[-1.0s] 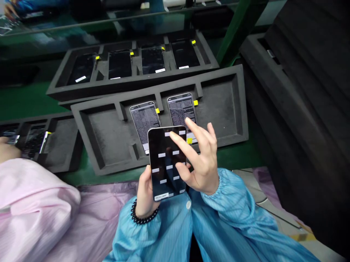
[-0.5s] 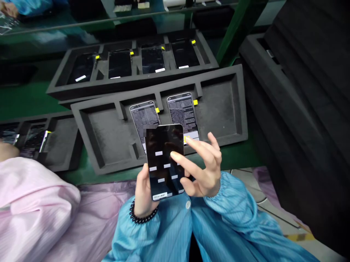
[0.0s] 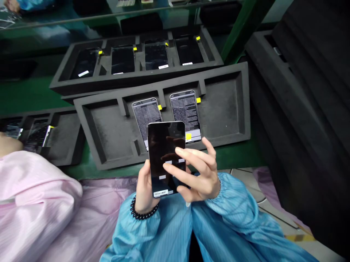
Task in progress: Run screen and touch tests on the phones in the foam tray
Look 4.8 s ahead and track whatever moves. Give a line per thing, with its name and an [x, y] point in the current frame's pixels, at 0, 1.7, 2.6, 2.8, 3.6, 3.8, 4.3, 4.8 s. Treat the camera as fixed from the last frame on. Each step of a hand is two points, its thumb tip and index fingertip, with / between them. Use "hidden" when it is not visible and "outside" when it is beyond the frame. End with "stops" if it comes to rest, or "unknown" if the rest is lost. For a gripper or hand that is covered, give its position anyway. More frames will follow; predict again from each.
black smartphone with white label: [168, 159] [160, 151] hidden hidden [166, 154] [164, 152] stops
left hand: [150, 157]/[163, 153] [144, 150]/[173, 150] unknown
right hand: [181, 188]/[165, 167] [180, 216]/[162, 195] [191, 176]/[173, 154] [180, 169]/[168, 141] [161, 198]/[151, 178] [163, 213]/[152, 190] [164, 217]/[152, 198] [164, 218]/[151, 198]

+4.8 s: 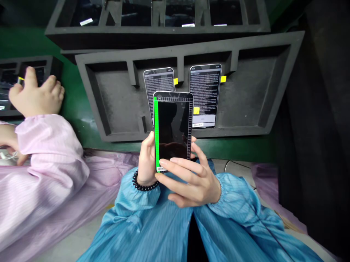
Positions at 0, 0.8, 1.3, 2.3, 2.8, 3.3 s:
black smartphone with white label: [173, 132] [161, 128] [169, 135] [180, 143] [174, 142] [175, 143]
left hand: [153, 130]/[172, 128] [143, 125]/[177, 127] [149, 130]/[166, 129] [165, 136]/[176, 141] [157, 133]/[184, 140] [158, 133]/[191, 144]
right hand: [171, 197]/[157, 176] [196, 188]/[181, 168] [197, 166]/[185, 141] [185, 138]/[182, 107] [214, 141]/[203, 113] [235, 150]/[212, 120]

